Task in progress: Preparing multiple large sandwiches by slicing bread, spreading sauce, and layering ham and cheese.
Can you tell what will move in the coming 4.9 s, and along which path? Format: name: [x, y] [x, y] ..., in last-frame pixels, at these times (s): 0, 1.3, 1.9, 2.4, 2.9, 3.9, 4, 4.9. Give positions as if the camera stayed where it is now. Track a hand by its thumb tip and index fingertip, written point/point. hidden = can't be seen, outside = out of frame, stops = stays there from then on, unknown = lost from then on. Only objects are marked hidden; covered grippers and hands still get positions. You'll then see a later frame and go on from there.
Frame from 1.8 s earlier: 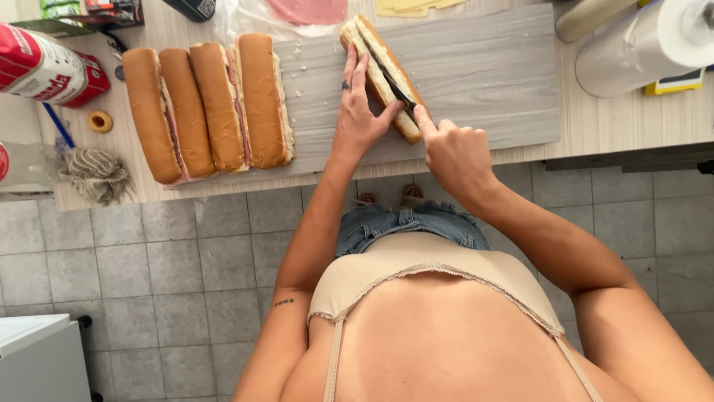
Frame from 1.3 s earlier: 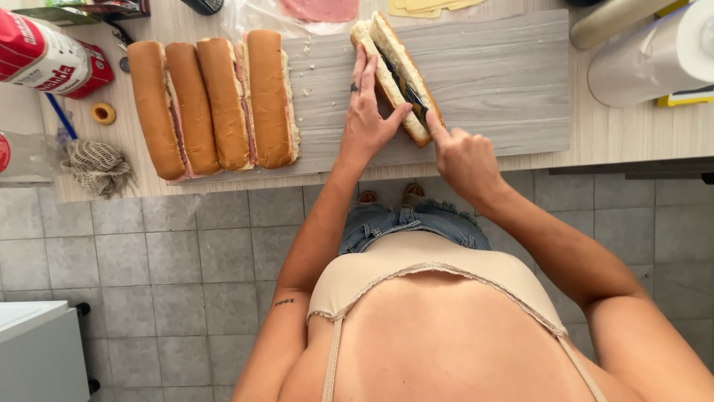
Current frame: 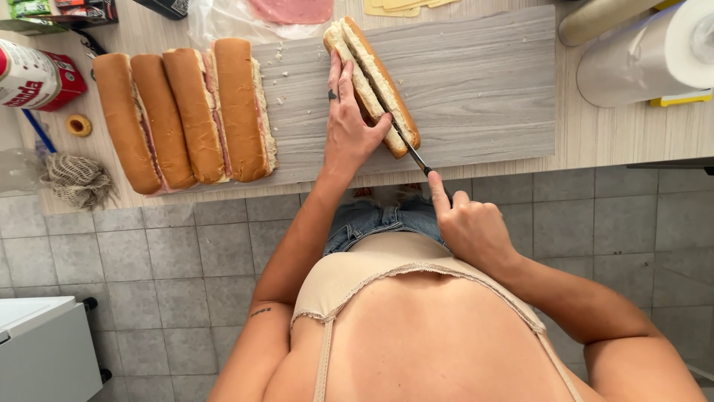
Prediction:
knife with blue and yellow blade: [422, 165] [439, 153] [457, 166] [500, 92] [494, 76] [477, 92] stops
black cup of sauce: [167, 6] [167, 6] [167, 6] [167, 6] outside [261, 32] [267, 38] [273, 44]
orange spatula: hidden hidden hidden hidden outside outside [291, 2] [297, 14]
left hand: [390, 116]/[348, 62] [374, 114]/[343, 59] [360, 123]/[338, 64] [233, 64]/[186, 32] outside [301, 69]/[241, 29] [308, 72]/[248, 36] [364, 149]/[356, 108]
right hand: [466, 214]/[434, 177] [462, 181]/[458, 155] [485, 193]/[476, 171] [511, 119]/[520, 104] [510, 114]/[514, 104] [381, 98]/[414, 58] [386, 97]/[416, 56] [402, 99]/[417, 65]

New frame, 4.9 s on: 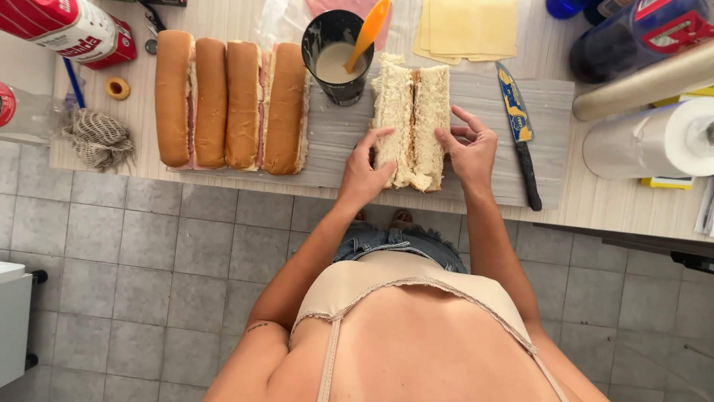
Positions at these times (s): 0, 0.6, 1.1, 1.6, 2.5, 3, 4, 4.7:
black cup of sauce: [338, 56] [338, 56] [345, 58] [362, 56] [329, 79] [324, 84] [330, 79] [330, 77]
orange spatula: [367, 37] [367, 37] [364, 25] [430, 60] [459, 97] [445, 148] [417, 183] [422, 137]
left hand: [394, 165]/[395, 127] [355, 126]/[311, 92] [371, 85]/[317, 59] [376, 82]/[324, 41] [357, 107]/[304, 75] [353, 113]/[302, 85] [358, 111]/[306, 78] [358, 110]/[307, 77]
right hand: [434, 129]/[452, 104] [392, 62]/[402, 35] [356, 16]/[355, 11] [469, 40]/[459, 44] [491, 95]/[485, 95] [473, 154]/[469, 149] [436, 196]/[436, 184] [437, 149]/[435, 142]

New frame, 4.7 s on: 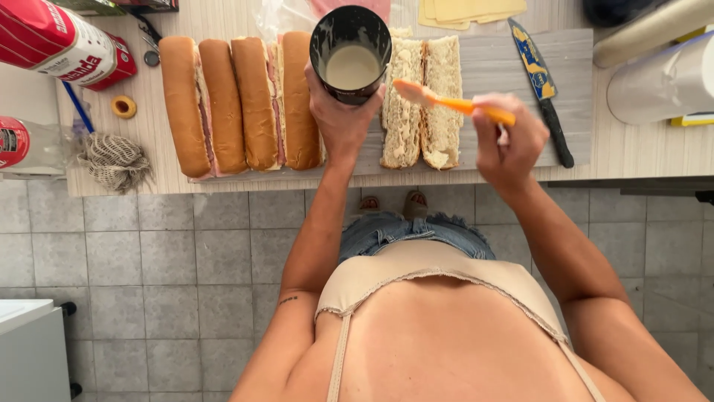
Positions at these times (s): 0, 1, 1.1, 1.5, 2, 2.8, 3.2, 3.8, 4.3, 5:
black cup of sauce: [350, 55] [359, 51] [360, 52] [359, 54] [362, 59] [365, 57] [394, 56] [404, 55] [387, 54] [384, 55]
orange spatula: [454, 104] [494, 36] [497, 36] [476, 82] [485, 99] [493, 135] [484, 56] [485, 56] [544, 132] [515, 133]
left hand: [382, 86]/[326, 59] [390, 82]/[334, 57] [391, 84]/[332, 58] [391, 86]/[333, 60] [390, 92]/[334, 58] [389, 90]/[338, 53] [411, 84]/[362, 41] [412, 84]/[368, 35] [398, 80]/[349, 39] [397, 83]/[346, 39]
right hand: [479, 111]/[474, 105] [533, 13]/[525, 23] [541, 12]/[531, 20] [513, 65]/[505, 73] [522, 80]/[515, 78] [526, 122]/[519, 120] [521, 54]/[515, 49] [543, 50]/[535, 52] [605, 123]/[591, 129] [557, 141]/[547, 133]

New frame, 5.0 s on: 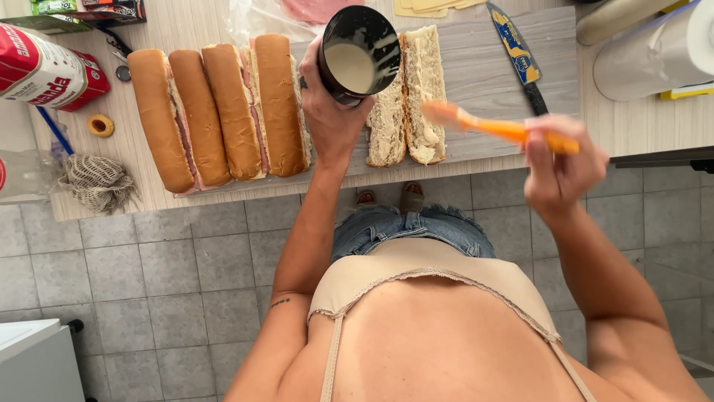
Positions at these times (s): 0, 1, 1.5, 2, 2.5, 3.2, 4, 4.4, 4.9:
black cup of sauce: [358, 56] [365, 56] [363, 57] [386, 66] [380, 62] [359, 63] [361, 60] stops
orange spatula: [498, 128] [479, 98] [475, 128] [463, 74] [479, 61] [496, 46] [462, 68] [488, 146] [506, 32]
left hand: [375, 82]/[317, 43] [377, 85]/[323, 46] [377, 85]/[322, 45] [402, 87]/[348, 46] [392, 88]/[342, 47] [376, 85]/[317, 50] [382, 83]/[321, 48] stops
right hand: [540, 134]/[530, 126] [500, 108]/[498, 99] [496, 143]/[493, 134] [503, 66]/[490, 66] [544, 49]/[538, 55] [536, 50]/[526, 46] [486, 84]/[482, 76] [526, 147]/[516, 144] [560, 9]/[549, 20]

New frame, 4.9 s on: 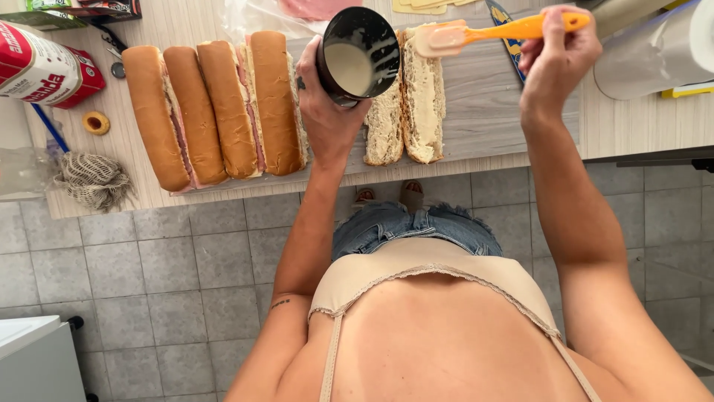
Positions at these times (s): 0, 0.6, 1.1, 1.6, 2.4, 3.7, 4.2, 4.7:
black cup of sauce: [357, 57] [362, 49] [365, 53] [325, 51] [328, 62] [342, 61] [339, 59] [334, 53]
orange spatula: [502, 31] [539, 63] [444, 43] [450, 105] [450, 140] [507, 59] [467, 96] [433, 144]
left hand: [374, 82]/[316, 44] [378, 71]/[321, 35] [379, 79]/[325, 42] [353, 79]/[285, 47] [350, 94]/[286, 61] [361, 95]/[302, 54] stops
right hand: [556, 8]/[545, 19] [624, 54]/[607, 58] [506, 13]/[495, 23] [492, 84]/[484, 91] [490, 122]/[481, 129] [554, 47]/[541, 53] [467, 122]/[466, 118] [425, 175]/[421, 173]

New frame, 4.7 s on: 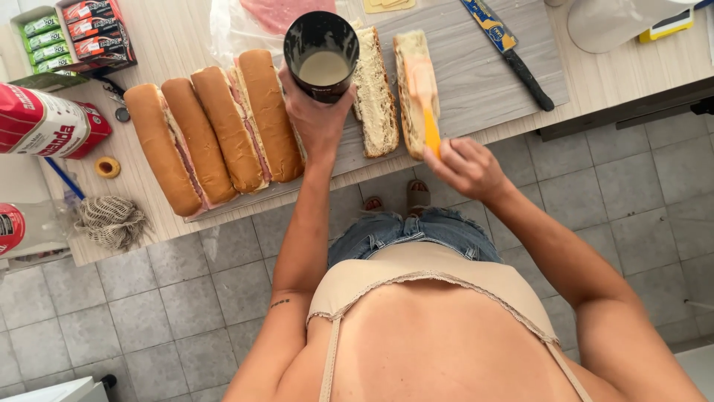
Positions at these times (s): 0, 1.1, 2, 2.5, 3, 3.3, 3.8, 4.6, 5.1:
black cup of sauce: [321, 56] [307, 63] [307, 63] [307, 63] [285, 10] outside outside outside outside
orange spatula: [430, 121] [505, 86] [511, 100] [434, 14] outside outside outside outside outside
pink ham slice: [284, 11] [284, 11] [284, 11] [284, 11] [284, 11] [284, 11] [284, 11] [288, 3] outside
left hand: [351, 85]/[293, 62] [444, 140]/[430, 122] [443, 142]/[416, 110] [362, 91]/[279, 90] [319, 23]/[242, 3] outside outside [337, 20]/[349, 8] [348, 14]/[358, 16]
right hand: [428, 153]/[423, 150] [557, 93]/[547, 88] [547, 119]/[550, 102] outside outside outside outside outside outside

